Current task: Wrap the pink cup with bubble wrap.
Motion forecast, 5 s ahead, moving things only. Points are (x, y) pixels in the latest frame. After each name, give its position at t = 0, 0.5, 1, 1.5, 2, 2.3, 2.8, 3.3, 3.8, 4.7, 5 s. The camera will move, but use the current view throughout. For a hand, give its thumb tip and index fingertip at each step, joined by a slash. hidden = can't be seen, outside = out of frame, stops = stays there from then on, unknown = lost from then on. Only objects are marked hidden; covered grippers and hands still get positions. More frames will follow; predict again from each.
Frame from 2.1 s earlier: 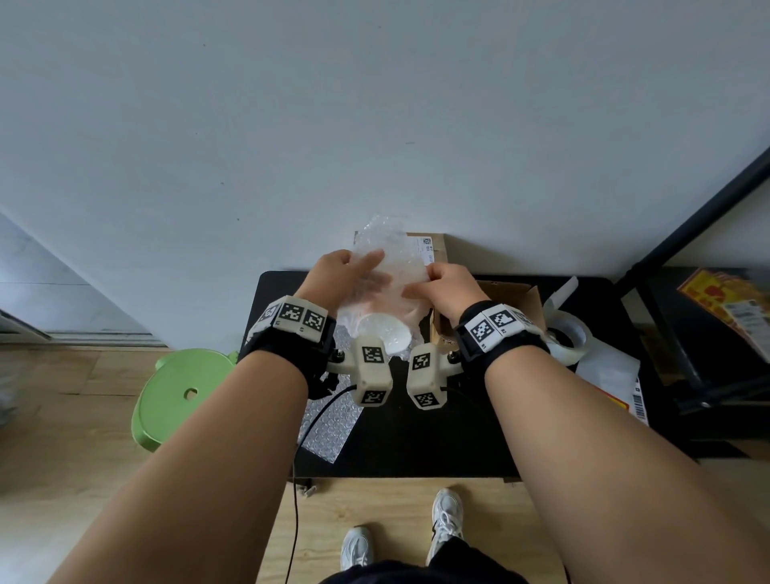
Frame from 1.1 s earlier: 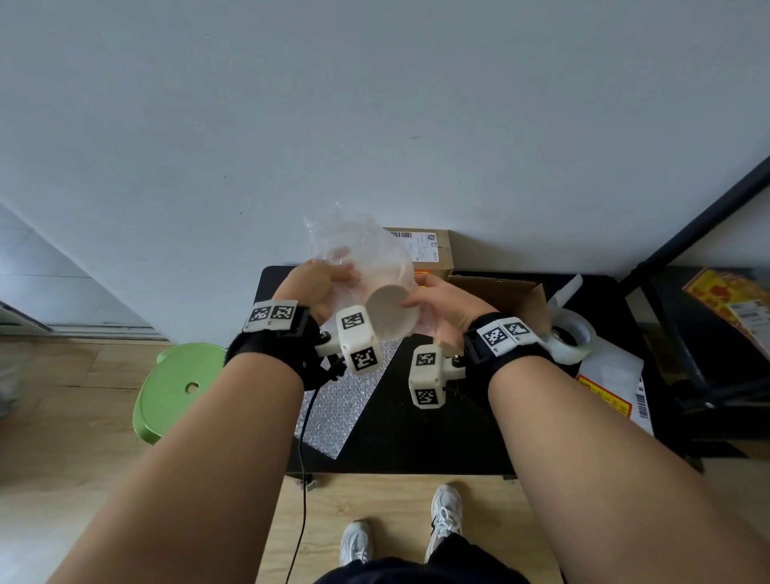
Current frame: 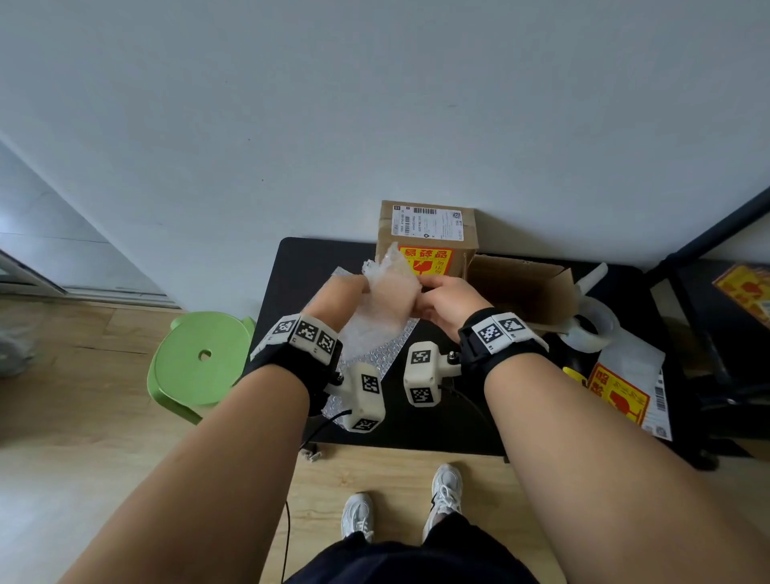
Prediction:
pink cup in bubble wrap: (387, 297) (403, 341) (415, 358) (411, 356) (411, 356) (411, 356) (411, 356) (411, 356) hidden hidden hidden
roll of clear tape: (591, 325) (591, 325) (591, 325) (591, 325) (591, 325) (591, 325) (591, 320) (620, 280) (610, 275) (571, 289) (582, 290)
left hand: (368, 286)/(372, 299) (412, 334)/(395, 342) (408, 351)/(402, 362) (397, 327)/(380, 309) (508, 281)/(501, 246) (579, 277)/(572, 248) (568, 273)/(558, 251) (579, 258)/(574, 245) (596, 249)/(591, 280) (571, 267)/(558, 272) (587, 279)/(571, 272)
right hand: (421, 317)/(405, 288) (417, 327)/(431, 325) (425, 354)/(446, 351) (446, 348)/(461, 347) (575, 351)/(572, 349) (621, 338)/(603, 324) (598, 338)/(587, 334) (640, 279)/(623, 277) (627, 257)/(618, 270) (599, 283)/(583, 281) (606, 285)/(599, 286)

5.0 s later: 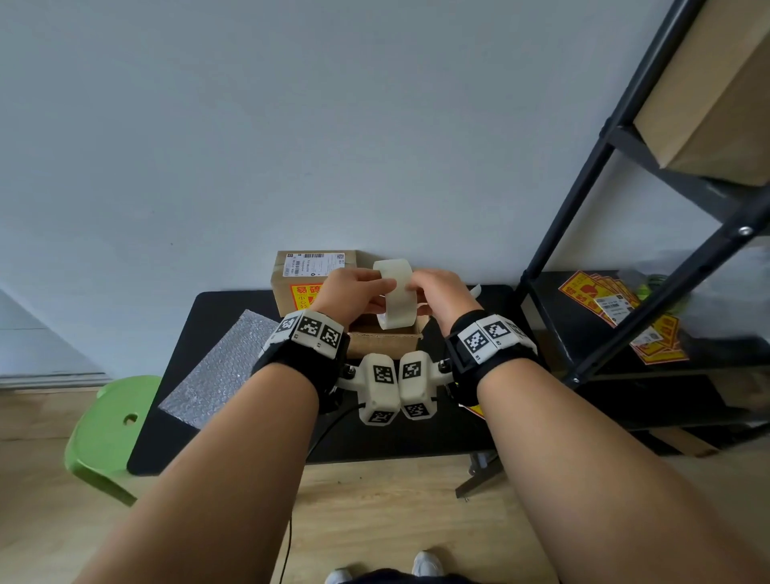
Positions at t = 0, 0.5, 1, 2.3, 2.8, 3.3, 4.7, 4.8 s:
left hand: (392, 283)/(389, 281) (391, 277)/(388, 279) (387, 269)/(384, 272) (400, 272)/(396, 264) (398, 276)/(396, 267) (399, 277)/(394, 265) (394, 272)/(385, 267) (392, 269)/(384, 267)
right hand: (408, 286)/(401, 287) (404, 290)/(395, 289) (405, 282)/(397, 279) (412, 277)/(405, 279) (415, 280)/(400, 275) (410, 269)/(404, 271) (410, 275)/(409, 280) (412, 278)/(410, 283)

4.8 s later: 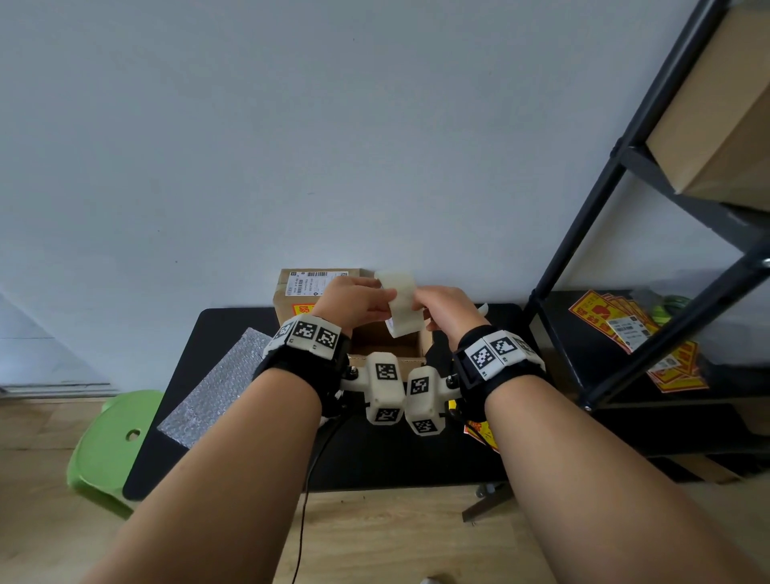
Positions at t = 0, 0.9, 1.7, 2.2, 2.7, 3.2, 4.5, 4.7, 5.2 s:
left hand: (393, 295)/(386, 290) (393, 293)/(385, 284) (385, 278)/(376, 270) (390, 280)/(380, 273) (379, 273)/(373, 274) (378, 268)/(373, 268) (392, 273)/(380, 263) (388, 272)/(377, 263) (399, 281)/(387, 260)
right hand: (414, 305)/(412, 309) (426, 320)/(402, 299) (420, 307)/(407, 303) (402, 295)/(397, 290) (402, 292)/(394, 287) (407, 303)/(395, 285) (417, 298)/(403, 289) (420, 307)/(401, 291) (412, 288)/(400, 287)

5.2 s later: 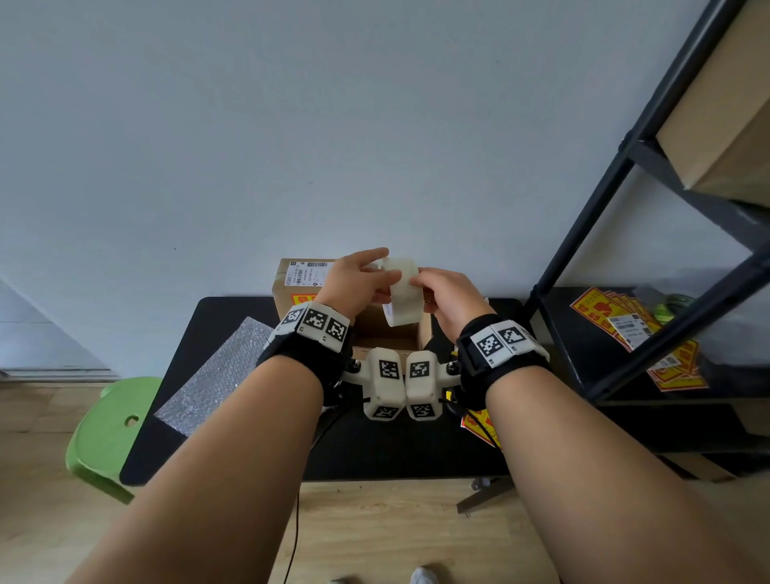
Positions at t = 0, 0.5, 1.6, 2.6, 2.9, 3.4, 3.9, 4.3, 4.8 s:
roll of clear tape: (402, 291) (402, 292) (402, 271) (408, 279) stops
left hand: (398, 273)/(387, 252) (389, 264)/(381, 254) (384, 278)/(394, 275) (400, 298)/(402, 275) (404, 301)/(407, 277) (407, 301)/(409, 279) (404, 292)/(404, 277) (404, 287)/(403, 276) (404, 285)/(404, 274)
right hand: (411, 281)/(400, 279) (411, 290)/(394, 278) (408, 305)/(398, 273) (416, 277)/(408, 282) (422, 283)/(415, 284) (423, 282)/(412, 283) (425, 298)/(409, 286) (421, 282)/(409, 283) (419, 281)/(408, 283)

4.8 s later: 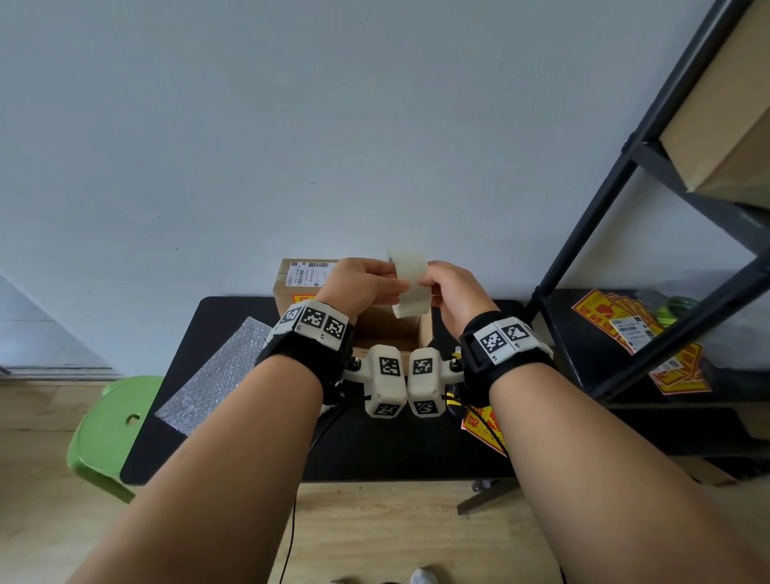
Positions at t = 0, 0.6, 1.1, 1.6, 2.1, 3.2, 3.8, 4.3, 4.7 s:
roll of clear tape: (409, 284) (400, 280) (402, 284) (394, 282) (398, 285) (401, 286) (401, 287) (405, 287) (398, 285)
left hand: (405, 286)/(404, 275) (390, 256)/(392, 266) (391, 261)/(395, 268) (378, 252)/(384, 263) (393, 268)/(397, 271) (392, 266)/(394, 273) (397, 275)/(401, 277) (390, 267)/(397, 276) (381, 259)/(388, 272)
right hand: (420, 282)/(409, 284) (408, 268)/(401, 274) (401, 260)/(398, 267) (397, 275)/(394, 266) (405, 268)/(405, 267) (403, 264)/(401, 269) (411, 264)/(405, 270) (398, 264)/(401, 273) (399, 264)/(396, 272)

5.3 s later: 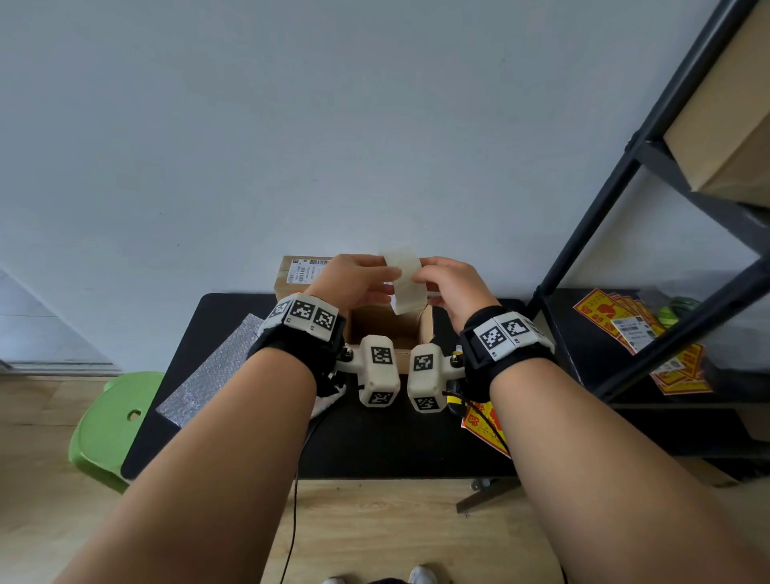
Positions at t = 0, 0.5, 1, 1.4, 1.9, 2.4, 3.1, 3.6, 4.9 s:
left hand: (398, 272)/(399, 270) (398, 270)/(400, 268) (389, 260)/(388, 264) (395, 268)/(394, 262) (381, 255)/(376, 252) (390, 271)/(378, 254) (393, 271)/(381, 261) (397, 276)/(390, 253) (405, 280)/(403, 260)
right hand: (413, 275)/(407, 266) (423, 291)/(406, 268) (409, 281)/(399, 280) (404, 269)/(399, 278) (395, 275)/(395, 277) (404, 278)/(401, 279) (403, 278)/(395, 270) (409, 267)/(410, 276) (427, 281)/(415, 277)

